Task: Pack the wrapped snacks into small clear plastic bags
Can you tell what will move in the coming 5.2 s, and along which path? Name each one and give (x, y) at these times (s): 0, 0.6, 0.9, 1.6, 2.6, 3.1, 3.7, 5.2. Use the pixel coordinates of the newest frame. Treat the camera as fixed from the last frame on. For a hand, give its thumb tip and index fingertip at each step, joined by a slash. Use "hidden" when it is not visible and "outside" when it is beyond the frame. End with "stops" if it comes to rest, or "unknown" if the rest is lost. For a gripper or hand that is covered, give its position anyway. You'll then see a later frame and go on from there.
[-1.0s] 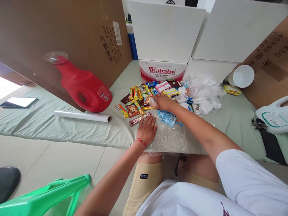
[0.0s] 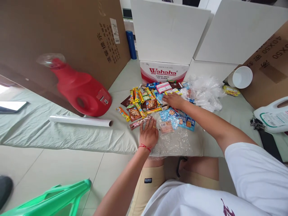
clear plastic bag: (174, 139) (174, 139) (174, 139) (174, 139) (174, 139) (174, 139) (166, 142) (163, 130)
pale pink snack packet: hidden (169, 122) (168, 127) (165, 126) (162, 127) (163, 129) (163, 129) hidden
left hand: (156, 128)/(157, 120) (156, 128)/(157, 120) (156, 129)/(158, 121) (156, 128)/(158, 120) (152, 128)/(154, 119) (148, 134)/(151, 126) (144, 139)/(145, 140) (164, 134)/(169, 130)
right hand: (168, 101)/(163, 101) (169, 120)/(169, 121) (163, 123)/(162, 117) (168, 131)/(159, 122) (163, 136)/(157, 122) (180, 144)/(177, 133) (187, 139)/(184, 140) (160, 114)/(159, 111)

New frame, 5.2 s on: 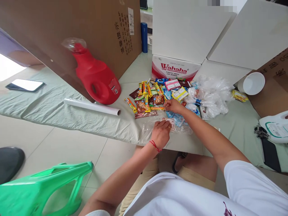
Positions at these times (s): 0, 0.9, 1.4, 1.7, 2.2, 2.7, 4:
clear plastic bag: (167, 125) (165, 126) (163, 125) (163, 124) (179, 128) (180, 125) (169, 126)
pale pink snack packet: hidden hidden (164, 123) (165, 123) (173, 127) (168, 123) (169, 126)
pale pink snack packet: hidden hidden (164, 122) (165, 122) (173, 126) (168, 122) (169, 124)
left hand: (168, 129)/(173, 126) (159, 130)/(168, 130) (153, 117)/(147, 117) (156, 120)/(155, 122) (168, 127)/(169, 127) (173, 130)/(174, 126) (165, 128)/(165, 124)
right hand: (165, 109)/(164, 107) (164, 125)/(159, 123) (164, 130)/(159, 128) (165, 130)/(159, 128) (176, 142)/(174, 144) (181, 127)/(183, 125) (172, 119)/(171, 122)

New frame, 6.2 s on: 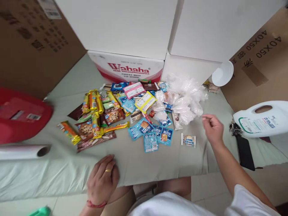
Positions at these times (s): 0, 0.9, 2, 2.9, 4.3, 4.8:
clear plastic bag: hidden hidden (131, 182) (137, 180) (141, 211) (142, 212)
left hand: (113, 166)/(116, 166) (113, 171)/(117, 169) (105, 189)/(109, 189) (103, 177)/(109, 174) (101, 195)/(118, 179) (119, 194)/(118, 194)

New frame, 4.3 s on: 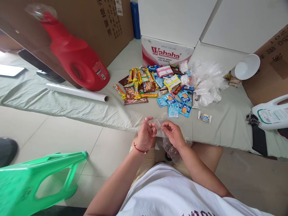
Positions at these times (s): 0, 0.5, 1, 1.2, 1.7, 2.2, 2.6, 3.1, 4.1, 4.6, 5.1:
clear plastic bag: (167, 139) (168, 140) (171, 140) (172, 133) (154, 117) (167, 125) (165, 130) (158, 126) (166, 123) (162, 123) (162, 123)
yellow and white snack packet: (172, 82) (172, 82) (172, 82) (172, 82) (172, 82) (172, 82) (172, 82) (172, 82) (172, 82) (171, 79) (162, 72)
left hand: (148, 117)/(153, 119) (155, 124)/(153, 128) (153, 122)/(149, 125) (162, 111)/(156, 113) (140, 110)/(136, 112) (164, 127)/(164, 117) (150, 114)/(148, 121) (135, 119)/(135, 122) (152, 110)/(153, 102) stops
right hand: (160, 127)/(161, 129) (168, 128)/(169, 128) (177, 126)/(178, 128) (189, 123)/(191, 128) (168, 132)/(165, 136) (168, 140)/(164, 141) (184, 147)/(184, 148) (174, 106)/(172, 108) (186, 96)/(184, 92) (175, 85)/(169, 74) (160, 73)/(164, 67)

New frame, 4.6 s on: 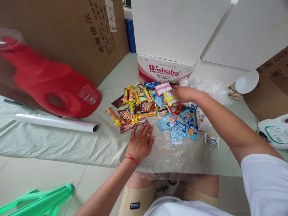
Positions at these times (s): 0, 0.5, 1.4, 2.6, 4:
clear plastic bag: (169, 153) (169, 153) (169, 153) (162, 154) (152, 140)
yellow and white snack packet: (171, 97) (161, 89) (159, 140) (162, 140) (158, 142)
pink and white snack packet: (163, 88) (164, 88) (159, 142) (162, 143) (158, 146)
left hand: (153, 137)/(154, 126) (153, 137)/(154, 126) (146, 133)/(149, 123) (135, 173)/(140, 172) (141, 136)/(137, 139)
right hand: (176, 104)/(169, 92) (159, 91)/(163, 84) (161, 150)/(159, 131) (191, 171)/(186, 169) (156, 137)/(154, 137)

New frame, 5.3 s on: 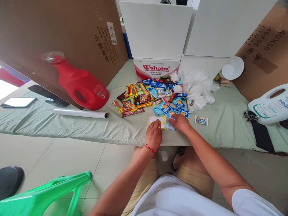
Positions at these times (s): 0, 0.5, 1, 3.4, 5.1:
clear plastic bag: (163, 123) (162, 123) (151, 124) (226, 76) (227, 76)
yellow and white snack packet: (156, 122) (157, 122) (151, 124) (226, 78) (227, 79)
left hand: (159, 129)/(162, 121) (160, 129)/(163, 122) (145, 131)/(149, 130) (147, 123)/(148, 120) (147, 122)/(148, 123)
right hand: (170, 120)/(172, 118) (167, 117)/(168, 117) (156, 120)/(154, 118) (230, 77)/(229, 77) unknown

